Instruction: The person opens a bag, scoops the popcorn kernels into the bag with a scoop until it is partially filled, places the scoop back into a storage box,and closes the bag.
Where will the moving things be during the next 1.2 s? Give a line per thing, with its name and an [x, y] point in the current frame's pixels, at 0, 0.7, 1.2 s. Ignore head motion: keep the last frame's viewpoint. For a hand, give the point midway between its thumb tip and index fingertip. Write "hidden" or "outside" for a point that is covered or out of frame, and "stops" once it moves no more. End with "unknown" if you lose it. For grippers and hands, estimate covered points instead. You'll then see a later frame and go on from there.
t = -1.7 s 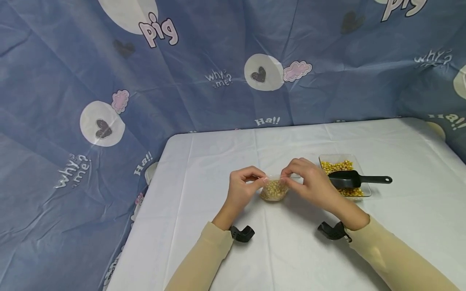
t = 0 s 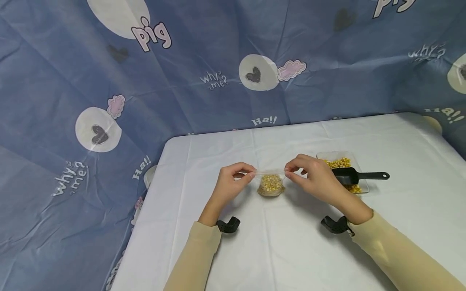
right hand: [281, 173] [283, 164] [289, 158]

